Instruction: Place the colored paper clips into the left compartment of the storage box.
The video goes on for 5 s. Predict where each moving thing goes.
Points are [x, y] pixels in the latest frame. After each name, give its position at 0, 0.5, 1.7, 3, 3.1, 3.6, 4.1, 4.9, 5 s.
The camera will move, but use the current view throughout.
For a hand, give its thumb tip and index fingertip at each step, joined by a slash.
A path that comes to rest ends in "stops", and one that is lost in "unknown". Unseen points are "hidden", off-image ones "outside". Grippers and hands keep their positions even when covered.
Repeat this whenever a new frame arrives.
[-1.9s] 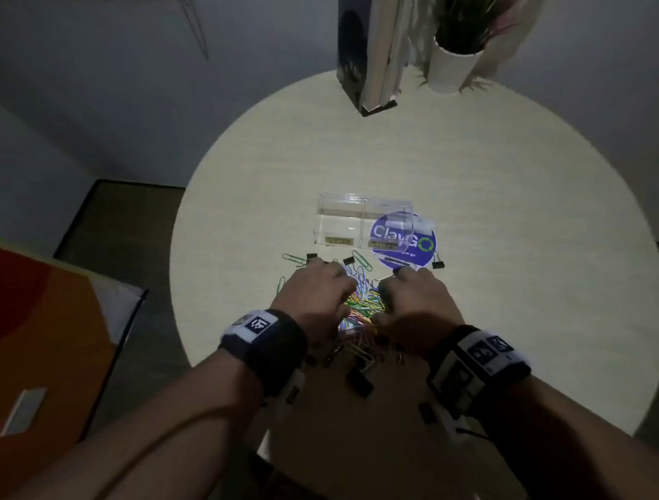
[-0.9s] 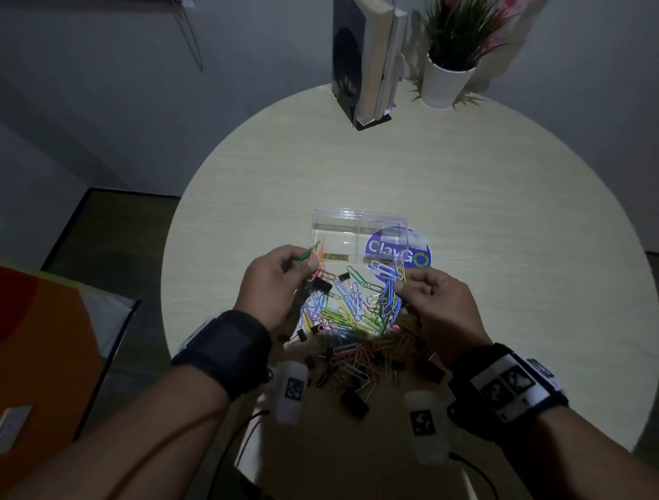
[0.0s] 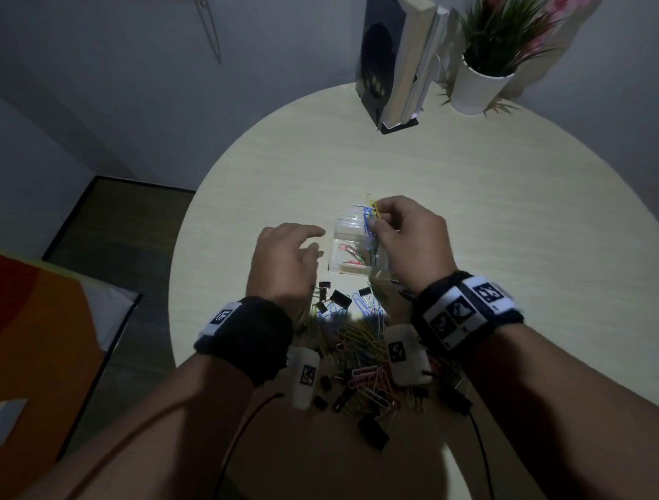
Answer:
blue and yellow paper clip bunch: [370, 220] [353, 256] hidden hidden hidden hidden hidden hidden hidden
orange paper clip bunch: hidden hidden hidden hidden hidden hidden [338, 340] [354, 217] [359, 234]
blue and yellow paper clip bunch: hidden hidden hidden hidden hidden hidden [374, 327] [402, 250] [402, 239]
left hand: [312, 248]/[323, 235] [304, 298]/[306, 283] [334, 258]/[337, 260] [311, 334]/[326, 330] [312, 333]/[325, 329] [315, 340]/[326, 337] [327, 341]/[325, 336] [346, 225]/[347, 224] [355, 238]/[352, 236]
right hand: [374, 218]/[372, 210] [379, 261]/[381, 263] [404, 283]/[406, 278] [367, 343]/[390, 322] [366, 346]/[389, 325] [374, 342]/[377, 329] [384, 331]/[382, 335] [408, 269]/[404, 268] [404, 258]/[402, 257]

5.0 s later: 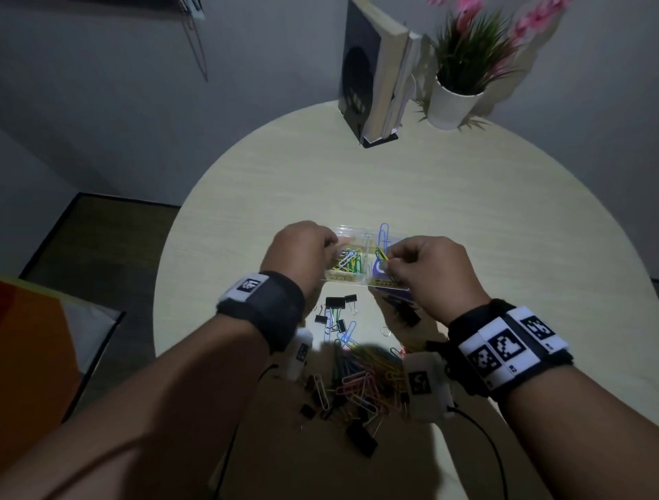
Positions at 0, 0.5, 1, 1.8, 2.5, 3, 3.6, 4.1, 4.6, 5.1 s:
blue and yellow paper clip bunch: [383, 245] [335, 260] hidden hidden hidden hidden hidden hidden hidden hidden
multicolored paper clip bunch: hidden hidden hidden [342, 351] [332, 222] [338, 252] hidden hidden hidden hidden
yellow and blue paper clip bunch: hidden hidden hidden [382, 354] [402, 287] [384, 252] hidden hidden hidden hidden
blue, green and red paper clip bunch: hidden hidden hidden hidden hidden hidden hidden hidden [345, 362] [356, 351]
left hand: [339, 246]/[336, 245] [289, 262]/[293, 262] [311, 330]/[320, 329] [342, 355]/[335, 353] [324, 235]/[322, 232] [342, 253]/[341, 243] [304, 313]/[314, 310] [314, 368]/[320, 345] [316, 370]/[314, 376] [262, 338]/[264, 343]
right hand: [386, 264]/[384, 262] [350, 257]/[344, 258] [376, 290]/[371, 292] [382, 356]/[383, 359] [397, 271]/[400, 273] [376, 235]/[380, 237] [382, 272]/[374, 268] [338, 374]/[362, 359] [354, 368]/[361, 366] [362, 357]/[368, 363]

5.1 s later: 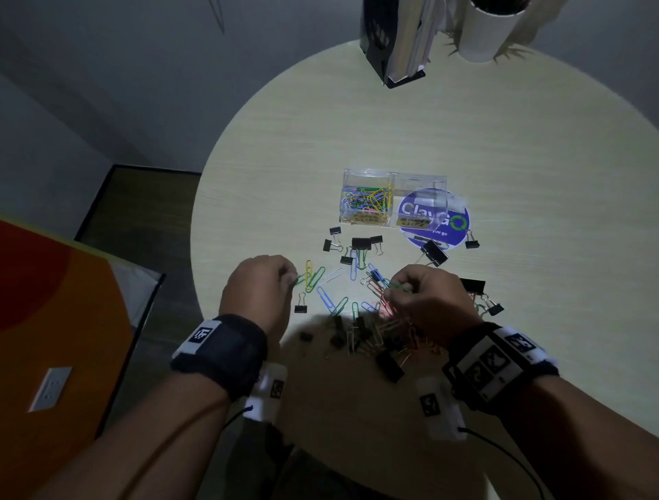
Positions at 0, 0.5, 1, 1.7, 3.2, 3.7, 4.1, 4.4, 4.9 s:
blue, green and red paper clip bunch: [382, 285] [378, 286] [395, 238] [383, 144] hidden hidden hidden hidden hidden
yellow, green and blue paper clip bunch: [310, 276] [317, 260] [324, 242] hidden hidden hidden hidden hidden hidden
pale paper clip bunch: hidden hidden hidden hidden hidden [350, 303] [345, 216] hidden hidden
red, yellow and blue paper clip bunch: hidden hidden hidden hidden hidden [386, 293] [399, 225] [386, 172] hidden
left hand: [291, 274]/[293, 278] [320, 286]/[315, 273] [321, 226]/[323, 219] [348, 183]/[366, 176] [326, 315]/[336, 313] [342, 303]/[344, 306] [345, 217]/[341, 216] [355, 177]/[356, 180] [306, 205]/[314, 204]
right hand: [389, 291]/[394, 296] [388, 290]/[392, 296] [393, 227]/[402, 232] [385, 153]/[388, 156] [398, 315]/[397, 309] [406, 295]/[399, 301] [407, 222]/[404, 222] [394, 175]/[388, 172] [400, 163]/[392, 162]

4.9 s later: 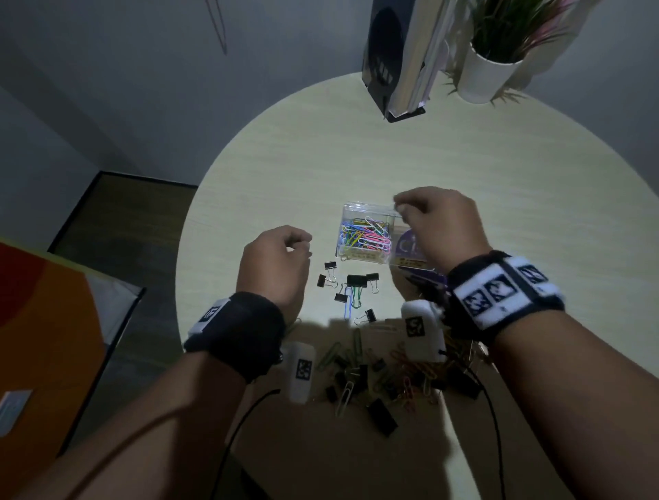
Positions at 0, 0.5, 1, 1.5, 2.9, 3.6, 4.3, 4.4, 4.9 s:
red paper clip: hidden hidden hidden [399, 334] [365, 190] [363, 210] stops
green paper clip bunch: hidden [285, 331] [285, 331] hidden [297, 307] [364, 224] hidden hidden hidden
left hand: [303, 242]/[312, 241] [360, 345]/[358, 344] [332, 367]/[338, 363] [333, 334]/[336, 341] [290, 307]/[291, 312] [356, 227]/[360, 222] [413, 342]/[409, 345] [411, 349]/[408, 348] [392, 344]/[399, 344]
right hand: [402, 205]/[393, 203] [415, 349]/[421, 365] [413, 366]/[414, 366] [418, 342]/[413, 348] [374, 200]/[373, 198] [413, 209]/[411, 203] [452, 351]/[457, 355] [455, 349]/[455, 351] [450, 328]/[457, 337]

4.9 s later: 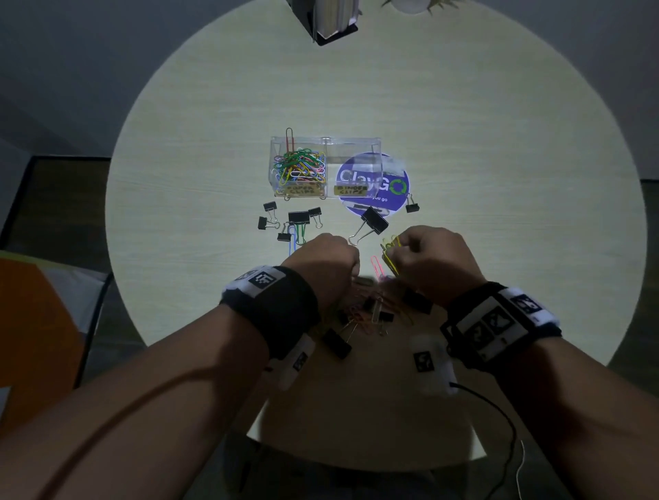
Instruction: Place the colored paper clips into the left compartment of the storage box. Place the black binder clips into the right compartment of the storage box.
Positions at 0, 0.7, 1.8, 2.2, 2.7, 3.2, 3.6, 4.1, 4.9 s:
yellow paper clip bunch: [390, 256] [421, 249] [304, 151] stops
green and pink paper clip bunch: hidden [378, 265] [285, 156] hidden hidden hidden hidden hidden hidden
mixed paper clip bunch: hidden hidden hidden hidden hidden [286, 242] [296, 244] [292, 250] [311, 240]
left hand: [339, 275]/[347, 274] [373, 274]/[363, 264] [283, 153]/[278, 151] [249, 165]/[249, 173] [275, 242]/[279, 246] [268, 226]/[272, 232] [294, 243]/[287, 243] [286, 248]/[289, 248] [300, 234]/[306, 237]
right hand: [393, 249]/[400, 256] [417, 239]/[419, 246] [307, 150]/[317, 155] [315, 134]/[319, 141] [394, 277]/[398, 279] [393, 273]/[397, 278] [361, 264]/[360, 265] [335, 275]/[343, 274] [417, 263]/[418, 263]

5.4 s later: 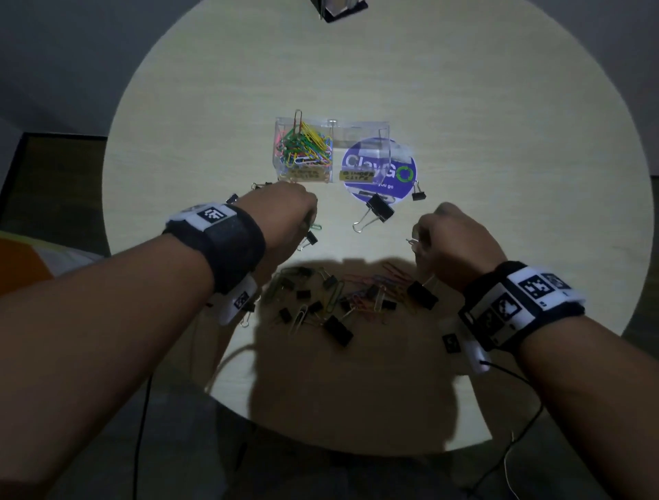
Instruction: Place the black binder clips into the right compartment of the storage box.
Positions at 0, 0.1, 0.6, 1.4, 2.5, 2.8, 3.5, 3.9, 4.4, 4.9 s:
mixed paper clip bunch: [314, 227] [316, 220] [316, 212] [316, 196] hidden hidden hidden hidden hidden hidden
white and pink paper clip bunch: [413, 243] [413, 243] [388, 268] [395, 234] hidden hidden hidden hidden hidden hidden
yellow and green paper clip bunch: hidden hidden hidden hidden hidden hidden hidden hidden [231, 174] [233, 150]
left hand: [300, 224]/[305, 225] [302, 224]/[312, 220] [340, 274]/[345, 276] [306, 206]/[311, 200] [231, 137]/[239, 142] [305, 277]/[310, 273] [318, 294]/[338, 289] [304, 283]/[308, 289] [221, 184]/[223, 190] [217, 149]/[226, 147]
right hand: [417, 245]/[421, 247] [420, 247]/[422, 248] [382, 271]/[401, 276] [389, 236]/[391, 239] [335, 111]/[325, 104] [382, 269]/[382, 265] [399, 261]/[406, 271] [399, 268]/[401, 270] [388, 294]/[400, 293] [393, 296]/[395, 297]

